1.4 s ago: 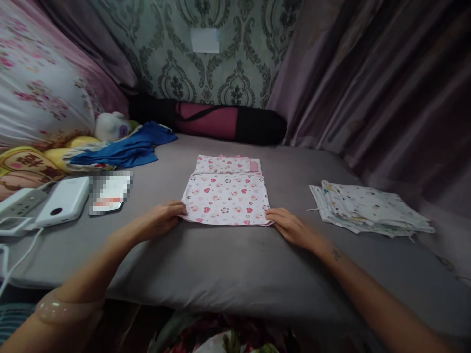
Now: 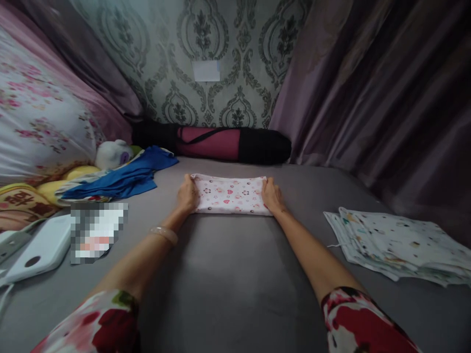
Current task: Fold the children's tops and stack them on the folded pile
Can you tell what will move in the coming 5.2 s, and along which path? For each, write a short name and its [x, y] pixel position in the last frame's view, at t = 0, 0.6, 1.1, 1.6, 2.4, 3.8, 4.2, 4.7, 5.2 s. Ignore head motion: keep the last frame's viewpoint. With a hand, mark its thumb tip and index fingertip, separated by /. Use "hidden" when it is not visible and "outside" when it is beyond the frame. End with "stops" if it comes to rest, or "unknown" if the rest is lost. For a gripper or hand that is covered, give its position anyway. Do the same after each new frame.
white and pink patterned child's top: [230, 195] [231, 197] [229, 197] [229, 197] [235, 208] stops
left hand: [192, 181]/[193, 180] [197, 177]/[195, 184] [198, 209]/[189, 211] [199, 205]/[192, 208] [220, 212]/[224, 204] [226, 203]/[225, 193] [222, 202]/[218, 191] [213, 200]/[208, 191] [213, 200]/[208, 191]
right hand: [264, 182]/[266, 184] [263, 183]/[267, 189] [263, 197]/[269, 204] [263, 198]/[265, 207] [239, 213]/[237, 198] [243, 204]/[243, 192] [250, 202]/[254, 191] [260, 203]/[265, 194] [247, 198]/[248, 188]

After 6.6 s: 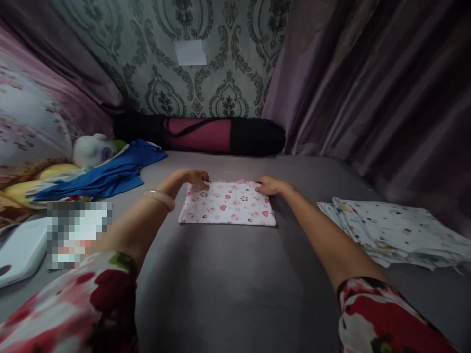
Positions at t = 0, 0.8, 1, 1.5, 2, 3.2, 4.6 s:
white and pink patterned child's top: [229, 203] [233, 173] [234, 206] [231, 222] stops
left hand: [207, 189]/[209, 184] [193, 167]/[195, 161] [189, 207]/[197, 201] [215, 223]/[220, 213] [225, 214]/[225, 201] [221, 219]/[219, 204] [183, 207]/[191, 201]
right hand: [256, 190]/[253, 188] [280, 176]/[272, 169] [283, 213]/[269, 210] [250, 226]/[243, 211] [229, 216]/[230, 202] [247, 216]/[247, 204] [229, 225]/[229, 209]

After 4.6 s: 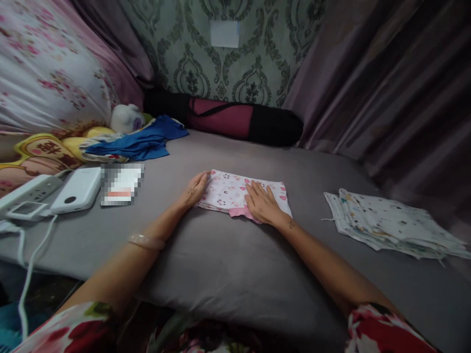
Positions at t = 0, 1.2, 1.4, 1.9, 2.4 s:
left hand: [208, 175]/[213, 173] [213, 180]/[216, 174] [212, 184]/[210, 176] [214, 188]/[205, 193] [227, 175]/[217, 180]
right hand: [245, 196]/[245, 185] [234, 181]/[231, 171] [280, 185]/[275, 182] unknown

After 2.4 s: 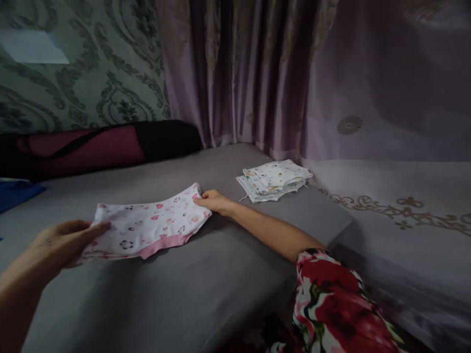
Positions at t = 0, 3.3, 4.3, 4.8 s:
white and pink patterned child's top: [147, 227] hidden hidden [194, 161]
blue Pepsi T-shirt: [15, 193] outside outside [11, 212]
left hand: [111, 219]/[103, 231] outside outside outside

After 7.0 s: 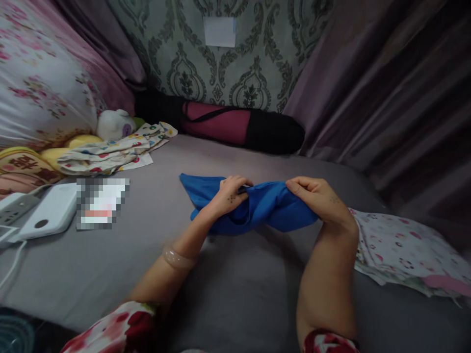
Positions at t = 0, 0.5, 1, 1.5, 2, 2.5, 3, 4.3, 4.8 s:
blue Pepsi T-shirt: [252, 207] [242, 208] [243, 204] [250, 202] [250, 201] [238, 190] [240, 178] [248, 173] [269, 163]
left hand: [245, 194]/[253, 187] [258, 189]/[259, 192] [238, 179]/[237, 187] [236, 205]/[234, 198] [233, 187]/[233, 188] [203, 146]/[204, 143] [173, 109]/[174, 97] [193, 42]/[185, 43] unknown
right hand: [286, 182]/[284, 192] [272, 189]/[267, 185] [271, 180]/[269, 182] [288, 176]/[286, 177] [287, 176]/[285, 177] [279, 161]/[275, 163] [335, 104]/[332, 116] [363, 77]/[366, 75] [339, 108]/[339, 104]

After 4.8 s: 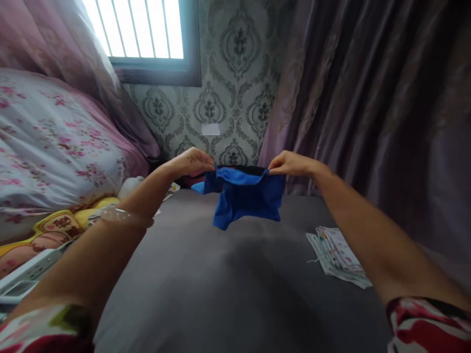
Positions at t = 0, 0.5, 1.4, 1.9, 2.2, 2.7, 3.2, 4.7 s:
blue Pepsi T-shirt: [245, 194] [235, 201] [231, 224] [230, 291] [232, 289] [236, 268] [238, 270] [233, 265]
right hand: [266, 167]/[268, 165] [268, 155]/[272, 158] [296, 151]/[289, 151] [259, 218]/[256, 221] [255, 220]/[255, 223] [251, 213]/[252, 214] [247, 212]/[245, 211] [269, 211]/[273, 223]

